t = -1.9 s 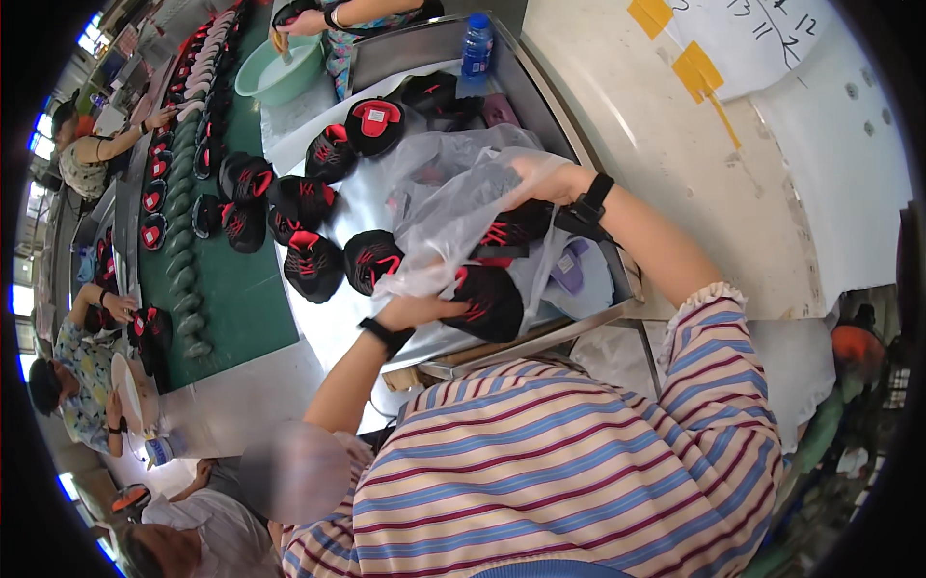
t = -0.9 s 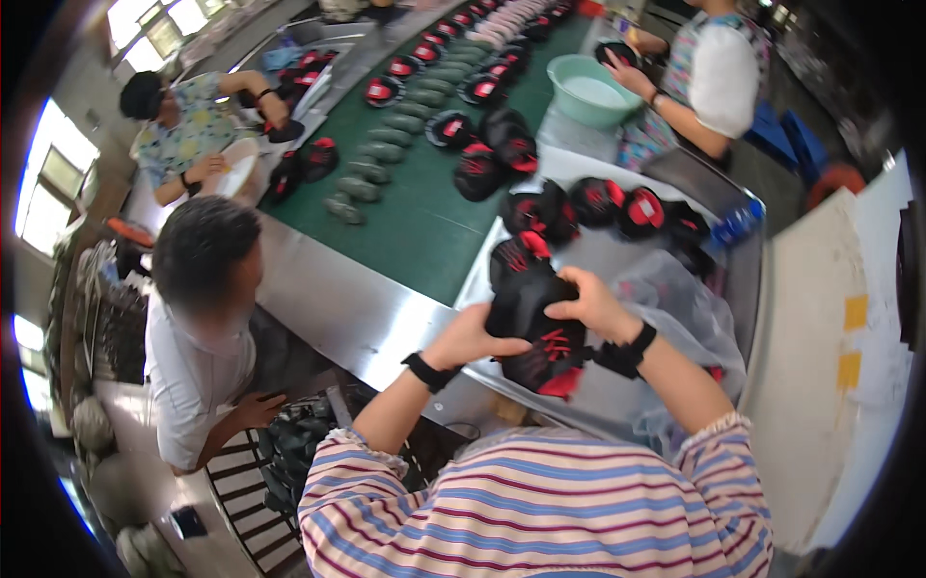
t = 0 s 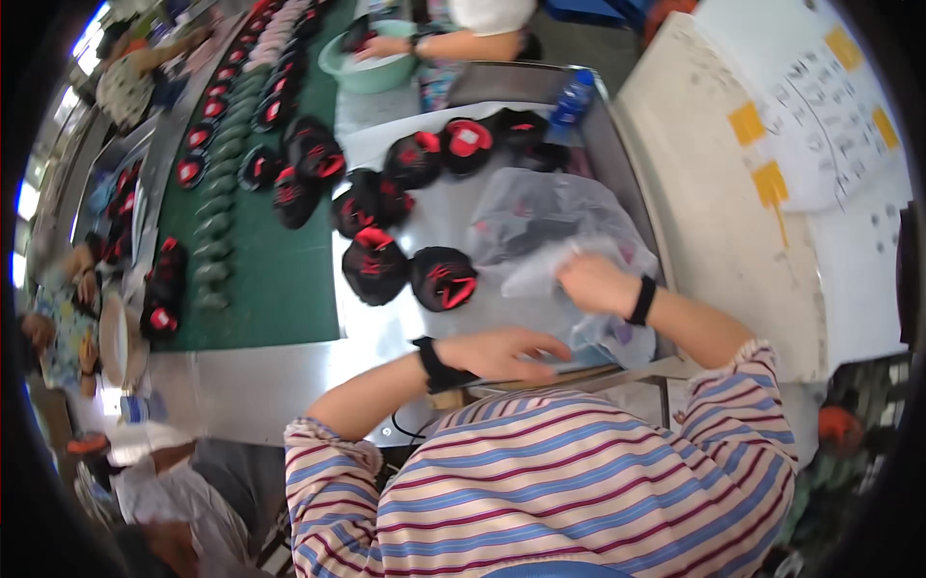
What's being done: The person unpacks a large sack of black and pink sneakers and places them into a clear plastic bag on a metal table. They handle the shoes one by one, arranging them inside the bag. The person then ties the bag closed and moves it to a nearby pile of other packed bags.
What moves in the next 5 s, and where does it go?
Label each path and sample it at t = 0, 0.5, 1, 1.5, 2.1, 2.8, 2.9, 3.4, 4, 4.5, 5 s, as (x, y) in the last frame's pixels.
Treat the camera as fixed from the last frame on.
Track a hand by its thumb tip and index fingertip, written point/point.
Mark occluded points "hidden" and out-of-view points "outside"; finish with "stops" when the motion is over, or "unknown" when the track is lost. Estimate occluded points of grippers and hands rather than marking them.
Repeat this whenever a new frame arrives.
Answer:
clear plastic bag: (557, 231) (532, 242) (524, 238) (538, 247) (575, 272) (540, 257) (554, 242) (543, 233) (542, 254) stops
black and pink shoe upper: hidden (518, 244) (506, 257) (506, 231) (463, 201) (473, 149) stops
black and pink shoe upper: hidden hidden hidden hidden hidden hidden hidden (550, 241) (525, 250) (512, 261) (555, 292)
black and pink shoe upper: hidden hidden hidden hidden hidden hidden hidden hidden (575, 270) (567, 289) (569, 305)
left hand: (542, 368)/(561, 352) (495, 223)/(499, 197) (504, 271)/(507, 237) (501, 254)/(497, 245) (447, 228)/(449, 219) (509, 225)/(510, 208) (569, 279)/(574, 270) (567, 267)/(541, 234) (537, 285)/(532, 271) (503, 286)/(503, 271) (490, 285)/(496, 266)
right hand: (575, 286)/(569, 277) (548, 258)/(537, 238) (522, 264)/(518, 253) (535, 224)/(529, 197) (555, 256)/(549, 225) (554, 203)/(542, 194) (558, 213)/(544, 205) (579, 260)/(574, 241) (596, 265)/(573, 245) (604, 330)/(572, 296) (593, 317)/(573, 265)

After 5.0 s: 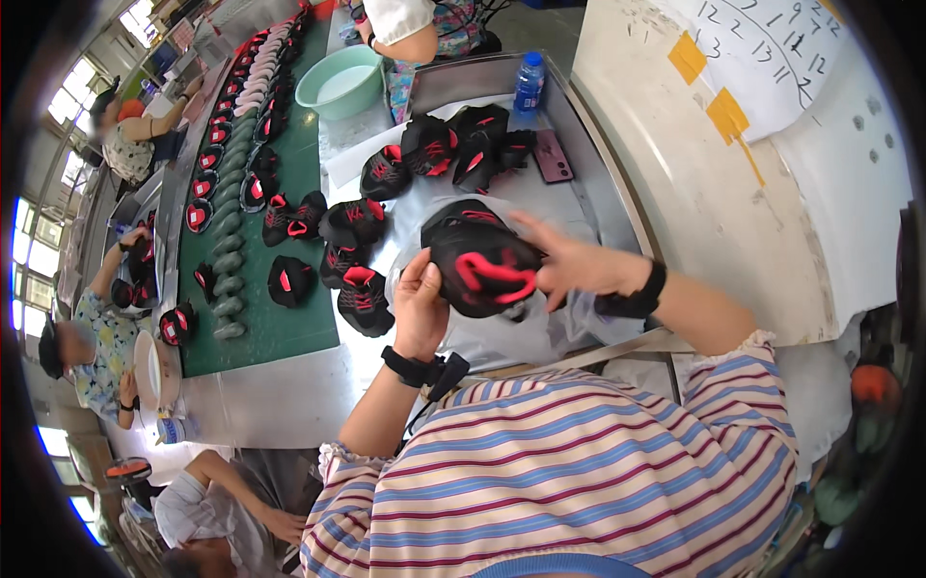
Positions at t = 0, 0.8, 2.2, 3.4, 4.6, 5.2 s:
clear plastic bag: (528, 296) (528, 296) (452, 284) (500, 338) stops
black and pink shoe upper: (477, 260) (473, 264) (461, 167) stops
black and pink shoe upper: (532, 280) (523, 312) (565, 141) (520, 171) (507, 203) (279, 284)
black and pink shoe upper: hidden hidden (497, 319) (475, 261) (376, 279) (260, 334)
left hand: (430, 266)/(437, 247) (478, 324)/(480, 295) (410, 239)/(412, 230) (468, 276)/(465, 246) (367, 272)/(335, 238) (271, 331)/(276, 323)
right hand: (527, 282)/(508, 233) (563, 286)/(538, 272) (611, 147)/(599, 139) (534, 181)/(506, 189) (509, 198)/(473, 202) (306, 266)/(323, 243)

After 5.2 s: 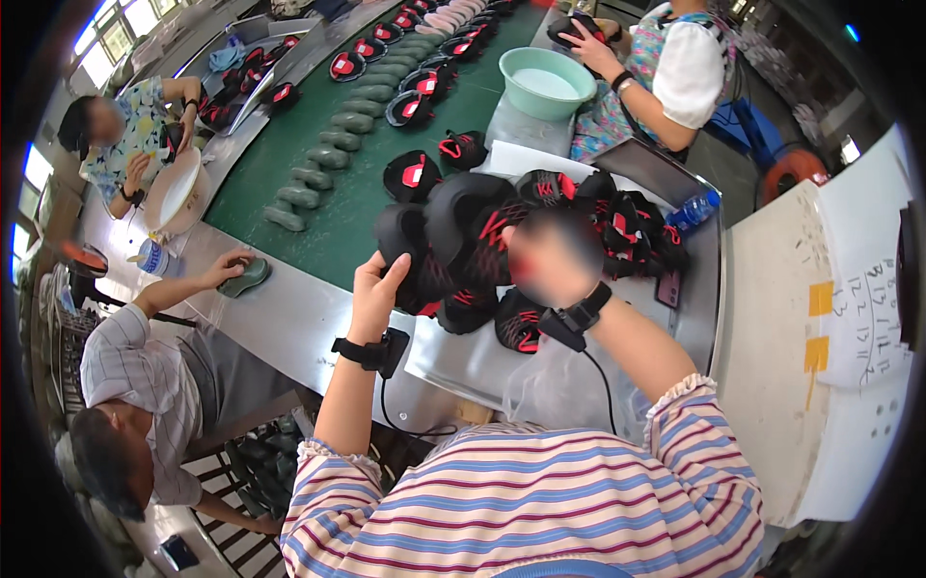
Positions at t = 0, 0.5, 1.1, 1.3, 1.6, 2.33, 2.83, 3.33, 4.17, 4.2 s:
clear plastic bag: (564, 393) (564, 393) (592, 374) (628, 374) (641, 480) outside outside outside outside outside
black and pink shoe upper: (477, 228) (241, 164) (277, 160) (277, 160) hidden hidden hidden hidden hidden hidden
black and pink shoe upper: (412, 257) (246, 189) (241, 198) (241, 198) (241, 198) hidden hidden hidden hidden hidden
large translucent plastic bag: hidden hidden hidden (719, 566) (719, 566) (719, 566) (719, 566) outside outside outside
left hand: (409, 256)/(414, 249) (257, 171)/(250, 178) (501, 385)/(516, 307) (578, 448)/(611, 395) (610, 530)/(643, 522) outside (701, 576)/(711, 574) outside outside outside
right hand: (506, 229)/(510, 212) (524, 296)/(517, 278) (632, 337)/(622, 327) (637, 431)/(645, 394) (626, 510)/(649, 481) outside outside outside outside outside

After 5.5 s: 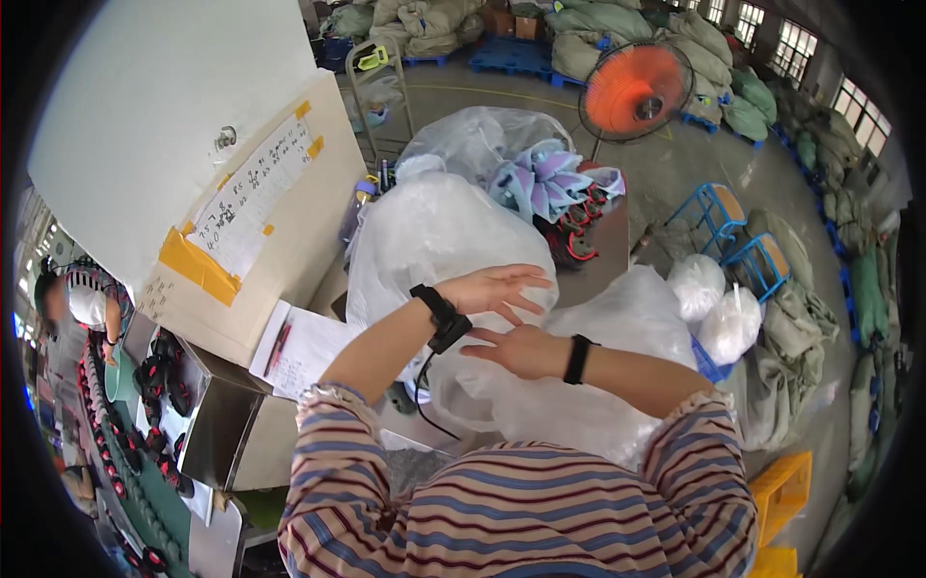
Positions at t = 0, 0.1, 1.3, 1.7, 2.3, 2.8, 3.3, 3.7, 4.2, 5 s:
clear plastic bag: (593, 368) (577, 351) (622, 346) (677, 307) (710, 363) (706, 402) (692, 386) (683, 394) (697, 318) (604, 365)
large translucent plastic bag: (441, 238) (441, 238) (440, 292) (479, 299) (455, 278) (428, 290) (407, 232) (373, 249) (379, 292) (379, 292)
left hand: (522, 289)/(544, 276) (495, 267)/(514, 251) (425, 271)/(427, 259) (468, 324)/(482, 296) (403, 225)/(414, 202) (471, 299)/(478, 289) (400, 246)/(400, 233) (370, 179)/(369, 167) (592, 389)/(598, 280) (609, 354)/(611, 310)
right hand: (505, 352)/(471, 343) (500, 334)/(469, 321) (649, 309)/(634, 289) (688, 302)/(676, 281) (681, 316)/(668, 294) (714, 334)/(705, 310) (716, 323)/(706, 299) (704, 313)/(693, 286) (669, 309)/(655, 283) (599, 377)/(579, 351)

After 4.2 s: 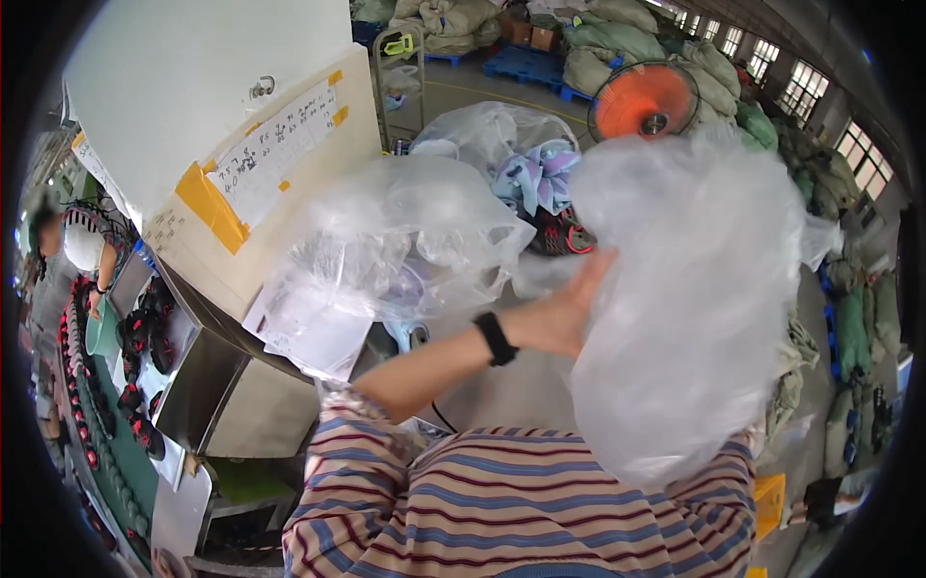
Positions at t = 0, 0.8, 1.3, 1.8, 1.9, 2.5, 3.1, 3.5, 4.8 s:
clear plastic bag: (687, 296) (595, 332) (619, 235) (434, 191) (421, 194) (469, 270) (441, 195) (393, 242) (430, 252)
large translucent plastic bag: (398, 246) (398, 246) (398, 246) (350, 205) (374, 195) (442, 262) (405, 229) (377, 258) (426, 263)
black and pink sneaker on a last: hidden hidden hidden hidden hidden hidden hidden (544, 240) (558, 252)
left hand: (588, 356)/(599, 251) (607, 320)/(610, 279) (363, 316)/(335, 276) (297, 291)/(313, 305) (292, 319)/(312, 328) (328, 248)/(324, 214) (233, 358)/(241, 338) (262, 333)/(267, 328) (739, 301)/(736, 265)
right hand: (660, 290)/(648, 266) (595, 346)/(576, 321) (579, 224)/(570, 201) (441, 200)/(436, 181) (441, 184)/(441, 168) (484, 263)/(477, 247) (483, 206)/(484, 188) (389, 251)/(398, 222) (567, 273)/(571, 255)

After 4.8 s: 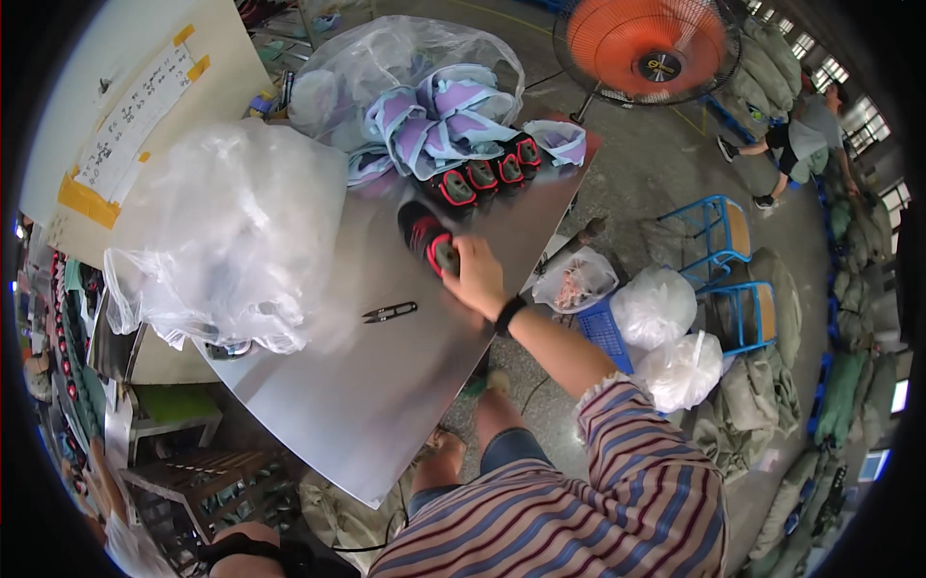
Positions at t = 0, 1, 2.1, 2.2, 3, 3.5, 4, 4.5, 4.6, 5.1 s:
black and pink sneaker on a last: (428, 240) (420, 277) stops
black and pink sneaker on a last: (479, 172) (473, 172) (495, 231) (496, 230) (509, 240) (513, 252) (523, 243) (485, 207) (481, 202) (483, 200)
stack of blue and purple shoe uppers: (434, 123) (432, 115) (418, 140) stops
left hand: outside (443, 136)/(456, 116) (521, 277)/(477, 251) (518, 278)/(478, 250) (536, 296)/(489, 262) (539, 301)/(490, 281) (551, 291)/(505, 262) (515, 252)/(479, 234) (511, 249)/(480, 227) (498, 320)/(483, 300)
right hand: (444, 270)/(454, 245) (472, 207)/(487, 201) (516, 248)/(514, 238) (515, 246)/(513, 237) (529, 246)/(529, 233) (521, 237)/(530, 234) (537, 229)/(542, 228) (499, 224)/(492, 198) (495, 229)/(490, 191) (508, 248)/(496, 232)

